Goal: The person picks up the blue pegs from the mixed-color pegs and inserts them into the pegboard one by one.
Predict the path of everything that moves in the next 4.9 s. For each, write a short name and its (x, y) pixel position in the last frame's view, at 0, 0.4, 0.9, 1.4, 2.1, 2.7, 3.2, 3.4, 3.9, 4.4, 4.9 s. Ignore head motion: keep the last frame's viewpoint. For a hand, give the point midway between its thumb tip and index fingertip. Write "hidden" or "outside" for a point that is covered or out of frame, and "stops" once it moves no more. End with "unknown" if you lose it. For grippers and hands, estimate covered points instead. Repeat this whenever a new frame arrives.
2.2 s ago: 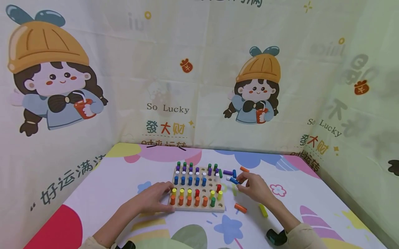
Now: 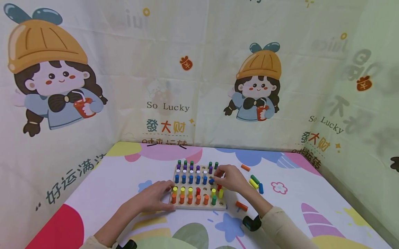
right hand: (214, 181) (214, 180) (212, 179) (221, 182) (238, 187) (251, 191) (259, 193) (263, 193) (264, 194) (267, 194) (263, 189)

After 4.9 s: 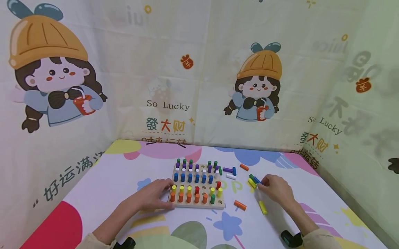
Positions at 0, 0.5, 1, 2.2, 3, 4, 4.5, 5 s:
blue peg: (257, 181) (247, 180) (237, 179) (221, 181) (217, 179) stops
right hand: (261, 189) (252, 186) (242, 184) (224, 183) (226, 180) (236, 176) stops

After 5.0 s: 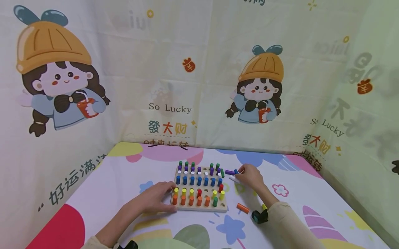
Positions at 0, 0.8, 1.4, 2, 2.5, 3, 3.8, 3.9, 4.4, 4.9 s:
blue peg: (236, 172) (237, 172) (231, 170) (224, 170) (217, 171) (210, 173) (200, 176) (198, 176) (193, 179) (185, 182)
right hand: (239, 177) (240, 177) (234, 175) (226, 175) (217, 176) (210, 177) (201, 180) (200, 180) (193, 183) (186, 185)

